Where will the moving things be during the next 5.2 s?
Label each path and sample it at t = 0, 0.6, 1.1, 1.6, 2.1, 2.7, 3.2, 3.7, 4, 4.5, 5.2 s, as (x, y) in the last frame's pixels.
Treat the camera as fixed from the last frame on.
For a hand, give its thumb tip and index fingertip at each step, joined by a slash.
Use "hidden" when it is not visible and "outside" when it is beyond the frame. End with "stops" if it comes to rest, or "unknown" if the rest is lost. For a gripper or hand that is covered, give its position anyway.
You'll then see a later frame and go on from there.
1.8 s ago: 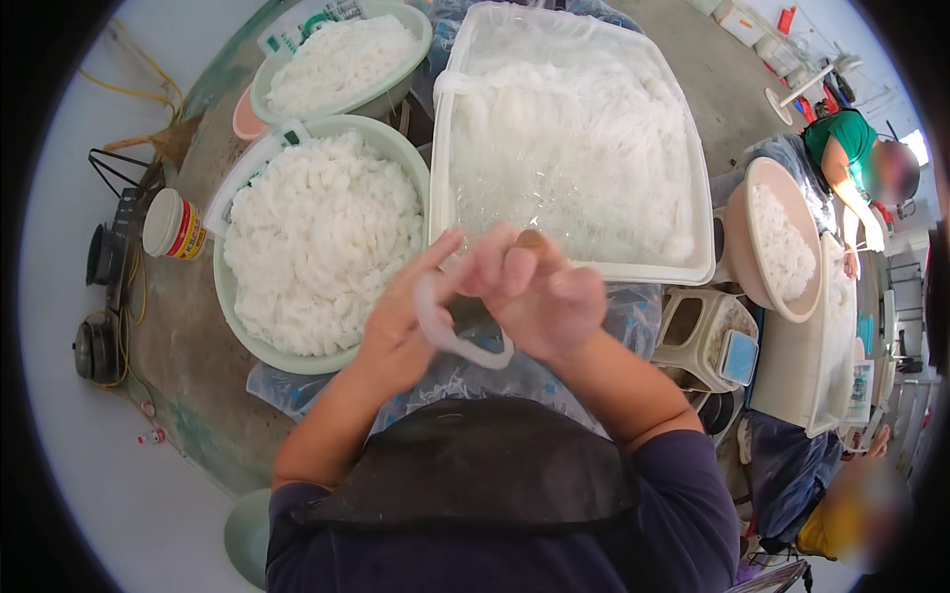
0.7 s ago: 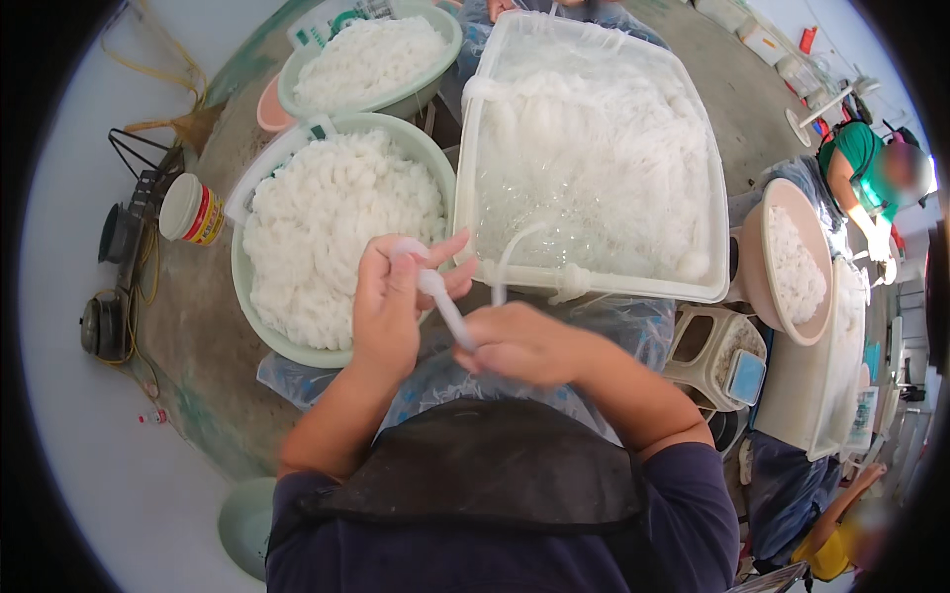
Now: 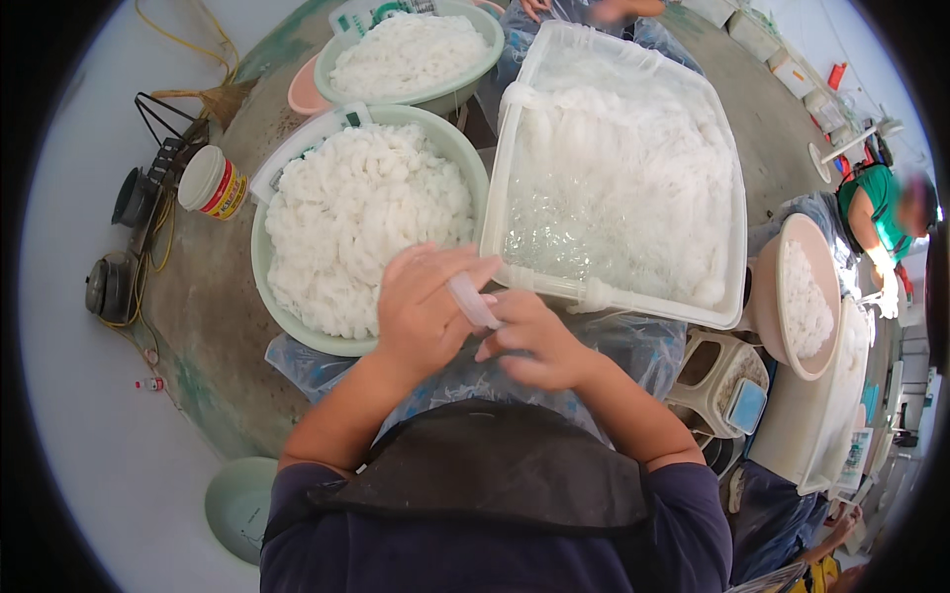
white noodle strand: (472, 301) (494, 306) (452, 292) (487, 309) (472, 309) (478, 300) (533, 359) (473, 296) (500, 309) (474, 281) (484, 296)
left hand: (489, 302)/(486, 269) (493, 313)/(489, 307) (454, 252)/(468, 263) (497, 303)/(509, 267) (484, 321)/(495, 293) (448, 252)/(463, 251) (541, 371)/(566, 339) (493, 301)/(510, 277) (498, 316)/(497, 307) (454, 236)/(474, 239) (498, 302)/(507, 268)
right hand: (510, 360)/(496, 343) (514, 326)/(513, 320) (516, 327)/(516, 323) (547, 343)/(542, 336) (507, 315)/(504, 332) (515, 366)/(509, 371) (560, 325)/(549, 333) (494, 316)/(484, 295) (517, 323)/(513, 311) (493, 339)/(476, 327) (521, 342)/(511, 326)

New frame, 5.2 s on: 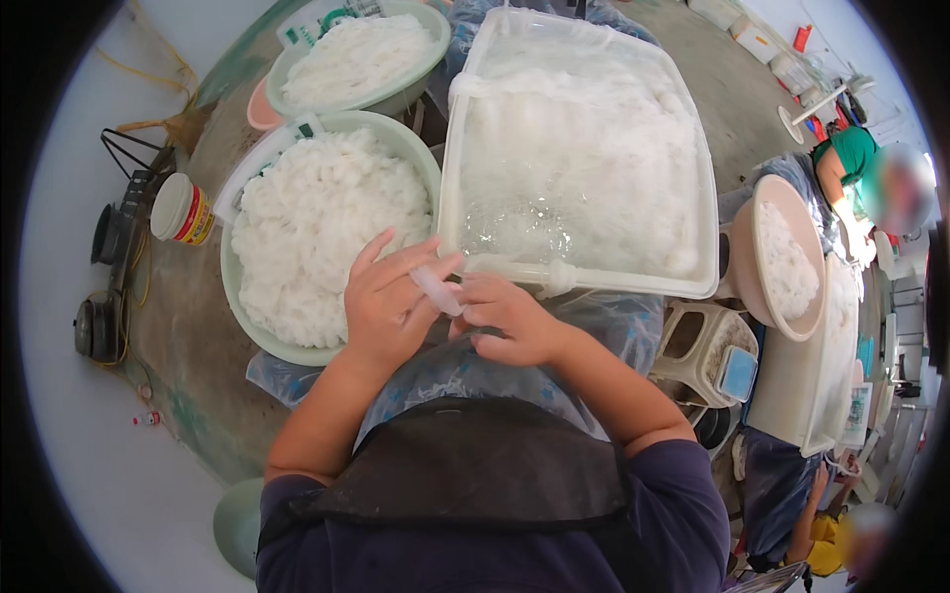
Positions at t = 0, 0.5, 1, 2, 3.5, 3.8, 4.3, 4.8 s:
white noodle strand: (438, 291) (463, 295) (423, 295) (264, 312) (472, 273) (458, 273) (432, 301) (440, 291)
left hand: (451, 295)/(458, 260) (459, 299)/(457, 292) (415, 252)/(432, 260) unknown
right hand: (482, 334)/(470, 318) (484, 307)/(490, 301) (475, 350)/(477, 353) (497, 174)/(490, 169) (502, 286)/(495, 291) (499, 313)/(493, 321) (461, 317)/(457, 309) (485, 295)/(494, 277)

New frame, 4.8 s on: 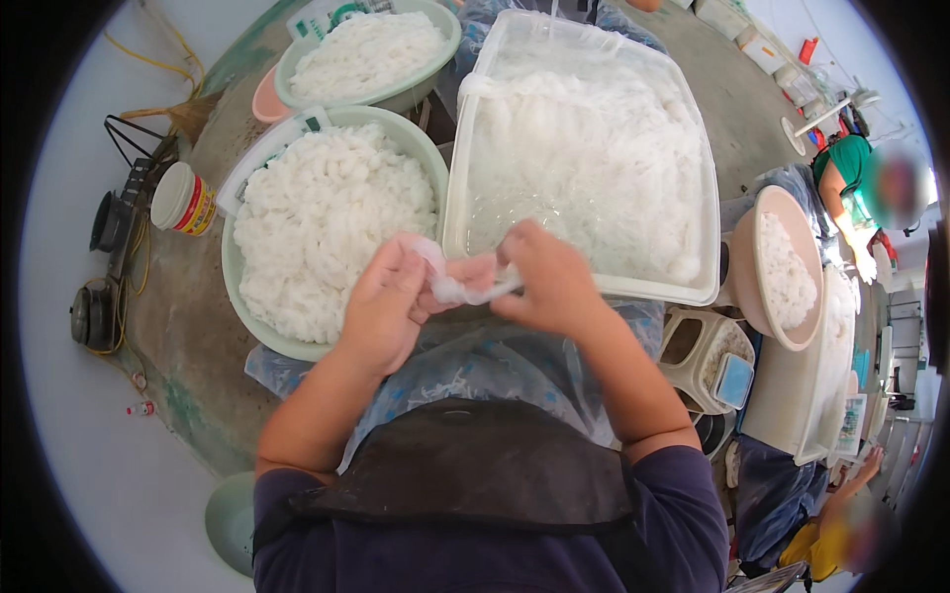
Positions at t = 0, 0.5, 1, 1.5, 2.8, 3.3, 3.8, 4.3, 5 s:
white noodle strand: (451, 288) (498, 293) (453, 294) (462, 287) (430, 276) (438, 291) (488, 271) (439, 293) (437, 291)
left hand: (417, 252)/(436, 259) (474, 294)/(486, 256) (462, 288)/(476, 273) (454, 292)/(454, 287) (455, 297)/(470, 265) (415, 265)/(436, 276) (437, 259)/(431, 232) (453, 291)/(462, 263) (401, 262)/(420, 263)
right hand: (496, 294)/(505, 277) (499, 355)/(501, 356) (480, 307)/(476, 296) (502, 313)/(507, 309) (466, 309)/(465, 302) (507, 304)/(508, 283) (491, 328)/(493, 333) (482, 330)/(469, 314) (502, 299)/(508, 280)

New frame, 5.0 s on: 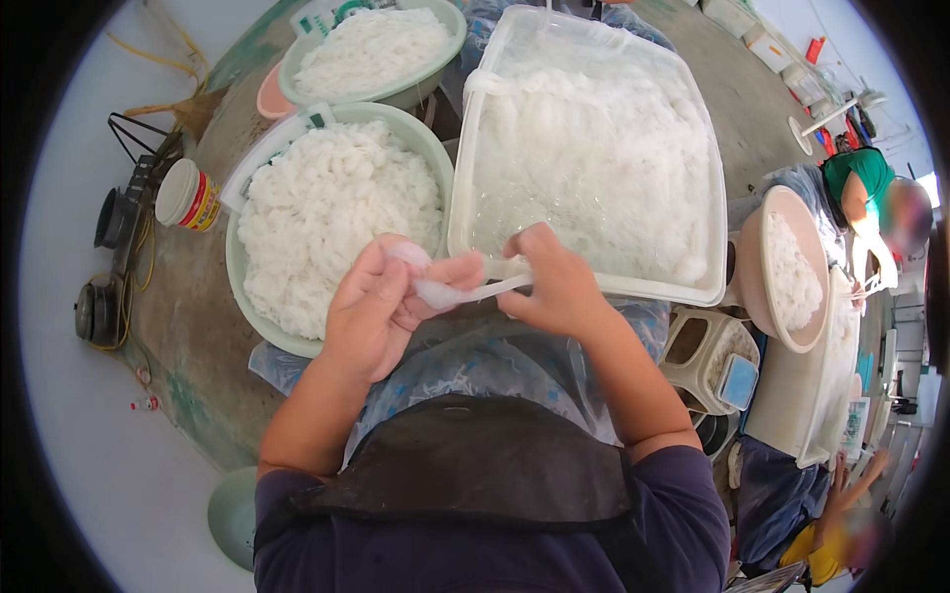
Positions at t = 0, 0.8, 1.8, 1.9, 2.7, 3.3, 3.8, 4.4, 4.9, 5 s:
white noodle strand: (439, 292) (474, 306) (440, 284) (436, 284) (294, 224) (475, 128) (480, 297) (440, 261) (427, 264) (449, 272)
left hand: (402, 264)/(422, 264) (498, 319)/(515, 277) (423, 244)/(439, 252) (423, 248)/(438, 256) (107, 184)/(143, 135) (460, 169)/(445, 153) (472, 287)/(474, 287) (418, 253)/(435, 253) (422, 252)/(432, 257) (436, 255)/(452, 261)
right hand: (505, 299)/(512, 280) (560, 306)/(536, 320) (473, 348)/(471, 339) (480, 336)/(479, 329) (458, 268)/(462, 267) (570, 198)/(572, 165) (479, 341)/(469, 309) (488, 320)/(481, 309) (474, 323)/(471, 325) (469, 303)/(478, 296)

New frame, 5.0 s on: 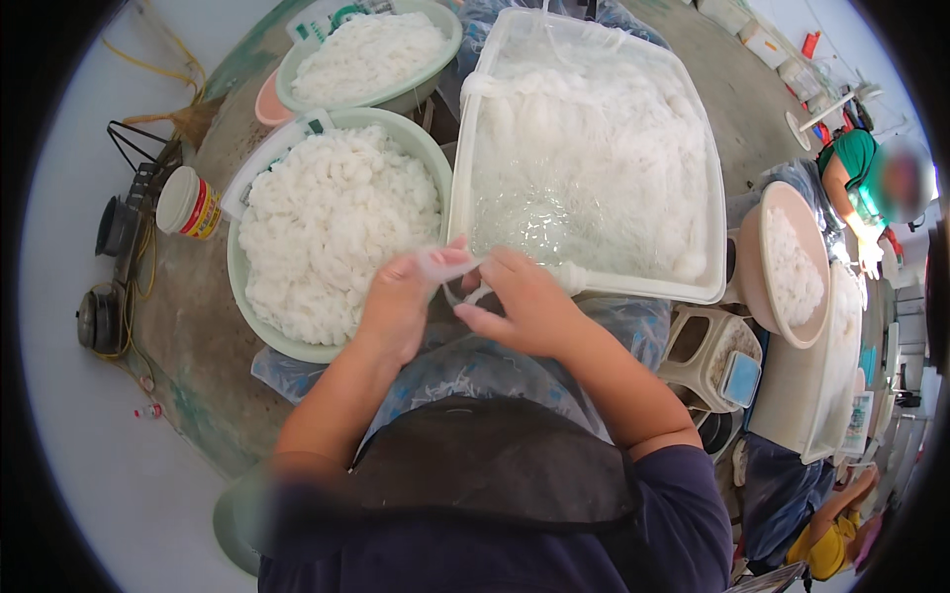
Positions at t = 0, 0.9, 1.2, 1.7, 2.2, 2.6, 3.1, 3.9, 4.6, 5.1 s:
white noodle strand: (448, 273) (450, 274) (410, 273) (460, 276) (460, 295) (445, 281) (388, 254) hidden hidden hidden
left hand: (435, 256)/(450, 261) (420, 260)/(426, 252) (394, 256)/(411, 250) (480, 286)/(488, 244) (461, 300)/(471, 279) (424, 277)/(433, 269) (404, 275)/(411, 263) (536, 317)/(536, 297) (538, 302)/(542, 300) (542, 312)/(546, 309)
right hand: (469, 303)/(478, 296) (478, 323)/(475, 310) (479, 305)/(480, 304) (552, 275)/(520, 279) (482, 301)/(484, 296) (523, 299)/(512, 265) (514, 228)/(510, 233) (557, 311)/(549, 298) (553, 319)/(547, 310) (551, 320)/(544, 311)

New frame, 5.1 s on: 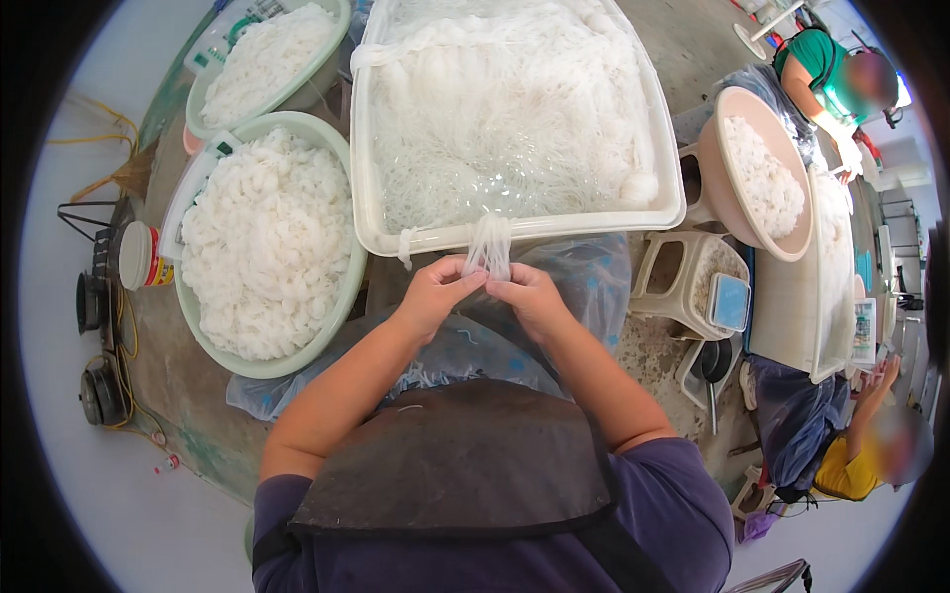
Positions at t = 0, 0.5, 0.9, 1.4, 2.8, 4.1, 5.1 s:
bunch of white noodles: (490, 249) (489, 247) (494, 248) (489, 256) hidden hidden (466, 242)
white noodle strand: hidden hidden (417, 165) (435, 251) (375, 252) (346, 264) (376, 259)
left hand: (478, 276)/(483, 272) (461, 267)/(471, 277) (365, 105)/(370, 125) (452, 273)/(453, 279) (312, 215)/(386, 204) (294, 253)/(315, 237) (356, 275)/(383, 287)
right hand: (491, 283)/(484, 274) (498, 278)/(487, 274) (484, 286)/(476, 270) (481, 288)/(475, 286) (421, 272)/(421, 265) (396, 317)/(396, 310) (472, 243)/(485, 235)

